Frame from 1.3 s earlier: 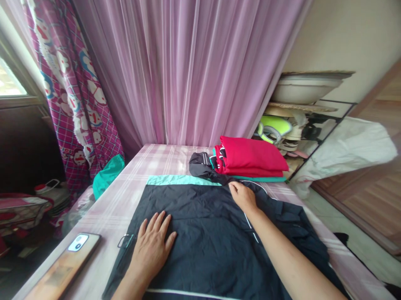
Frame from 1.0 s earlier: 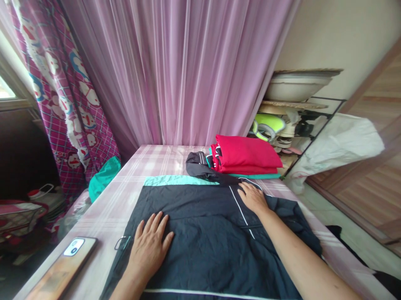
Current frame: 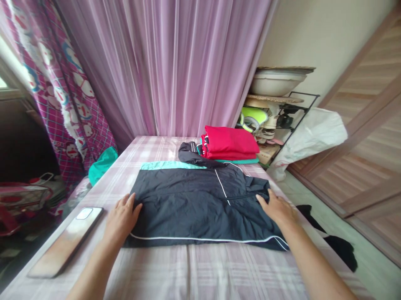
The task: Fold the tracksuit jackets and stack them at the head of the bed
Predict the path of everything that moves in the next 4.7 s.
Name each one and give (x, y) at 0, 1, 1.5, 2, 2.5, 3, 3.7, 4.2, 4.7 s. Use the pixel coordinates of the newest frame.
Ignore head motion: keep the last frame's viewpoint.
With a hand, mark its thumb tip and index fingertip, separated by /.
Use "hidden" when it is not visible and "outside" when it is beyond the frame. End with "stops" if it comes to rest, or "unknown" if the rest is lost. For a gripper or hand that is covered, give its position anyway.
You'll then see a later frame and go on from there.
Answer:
dark navy tracksuit jacket with teal panel and white piping: (204, 207) (205, 226) (194, 218) (193, 216) (200, 231) stops
left hand: (140, 204)/(135, 194) (119, 226)/(110, 215) (148, 176)/(150, 173) (148, 173)/(149, 174) (132, 201)/(140, 204) (136, 204)/(146, 193) (138, 207)/(145, 203) (143, 202)/(144, 198) (138, 193)/(138, 189)
right hand: (259, 193)/(269, 189) (267, 209)/(272, 211) (222, 168)/(223, 165) (227, 169)/(226, 169) (244, 201)/(244, 201) (216, 173)/(215, 169) (222, 208)/(224, 212) (205, 183)/(207, 185) unknown

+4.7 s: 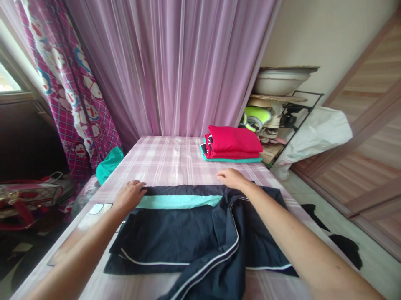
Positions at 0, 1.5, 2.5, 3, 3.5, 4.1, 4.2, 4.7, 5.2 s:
dark navy tracksuit jacket with teal panel and white piping: (204, 227) (202, 212) (203, 211) (209, 210) (205, 210) stops
left hand: (146, 189)/(146, 186) (169, 188)/(168, 177) (166, 185)/(162, 176) (211, 177)/(207, 171) (182, 183)/(178, 175) (162, 183)/(156, 175) unknown

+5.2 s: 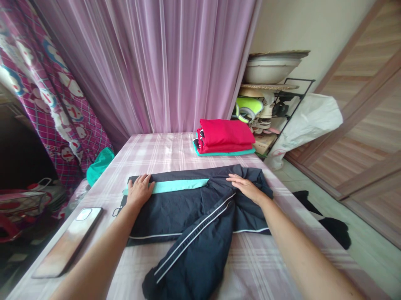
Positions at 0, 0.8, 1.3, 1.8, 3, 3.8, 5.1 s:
left hand: (153, 182)/(151, 175) (172, 260)/(171, 248) (153, 220)/(149, 223) (143, 167)/(141, 169) (183, 212)/(188, 203) (161, 189)/(157, 179) (162, 190)/(156, 180)
right hand: (234, 183)/(225, 180) (230, 191)/(227, 191) (230, 192)/(227, 189) (214, 168)/(218, 172) (219, 180)/(219, 177) (216, 185)/(217, 176) (209, 173)/(211, 167)

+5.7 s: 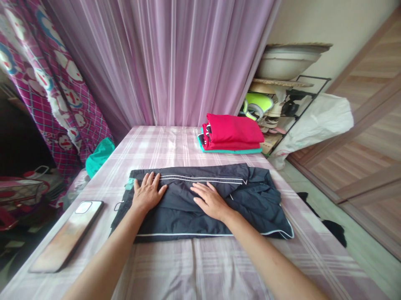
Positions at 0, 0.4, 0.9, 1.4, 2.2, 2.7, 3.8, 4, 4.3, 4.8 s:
dark navy tracksuit jacket with teal panel and white piping: (200, 202) (203, 202) (205, 203) (203, 204) (203, 201) (202, 201) (198, 201) (203, 202) (208, 202) (212, 203)
left hand: (166, 185)/(159, 174) (177, 206)/(178, 200) (174, 195)/(173, 201) (177, 200)/(177, 204) (175, 192)/(171, 179) (161, 189)/(155, 178) (161, 189)/(154, 178) (161, 190)/(154, 179) (157, 190)/(154, 181) (135, 190)/(125, 197)
right hand: (195, 201)/(190, 193) (205, 210)/(202, 212) (202, 209)/(202, 206) (203, 215)/(201, 217) (205, 188)/(208, 177) (194, 181)/(196, 170) (221, 171)/(225, 165) (211, 180)/(212, 170) (208, 190)/(208, 179) (211, 190)/(210, 181)

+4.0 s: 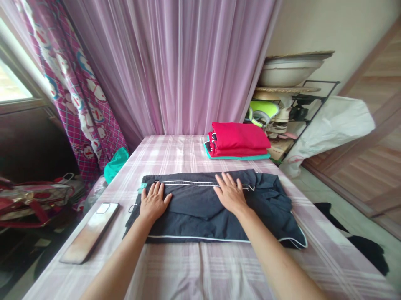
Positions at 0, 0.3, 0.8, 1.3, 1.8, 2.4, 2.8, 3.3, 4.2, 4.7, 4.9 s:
dark navy tracksuit jacket with teal panel and white piping: (210, 207) (215, 207) (218, 208) (219, 209) (217, 208) (208, 205) (202, 205) (209, 205) (237, 206) (236, 203) (236, 202)
left hand: (170, 194)/(163, 183) (166, 194)/(164, 186) (146, 194)/(137, 200) (147, 195)/(137, 204) (146, 194)/(141, 200) (135, 205)/(138, 214) (135, 226)/(133, 226) (148, 218)/(146, 213) (239, 224)/(231, 213) (238, 228)/(237, 219) (222, 225)/(219, 207)
right hand: (217, 185)/(218, 175) (215, 195)/(215, 185) (217, 195)/(216, 186) (218, 195)/(216, 187) (218, 194)/(215, 186) (153, 182)/(149, 176) (151, 187)/(146, 185) (160, 172)/(157, 172) (222, 170)/(215, 171) (192, 188)/(187, 180) (194, 187)/(188, 179)

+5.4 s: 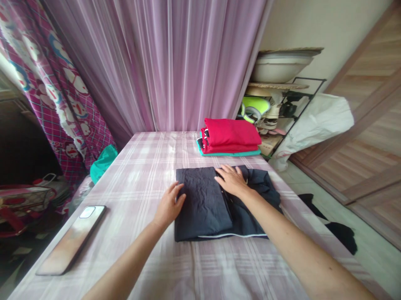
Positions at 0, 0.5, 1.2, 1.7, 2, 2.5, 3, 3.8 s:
dark navy tracksuit jacket with teal panel and white piping: (226, 203) (225, 201) (183, 191) (184, 192) (184, 196) (184, 194) (185, 207) (184, 204)
left hand: (185, 196)/(185, 186) (181, 186)/(174, 179) (148, 221)/(150, 213) (149, 211)/(147, 203) (150, 219)/(148, 206) (143, 238)/(156, 218) (129, 204)/(129, 215) (177, 190)/(178, 180)
right hand: (217, 176)/(216, 169) (257, 176)/(258, 175) (195, 154)/(193, 148) unknown

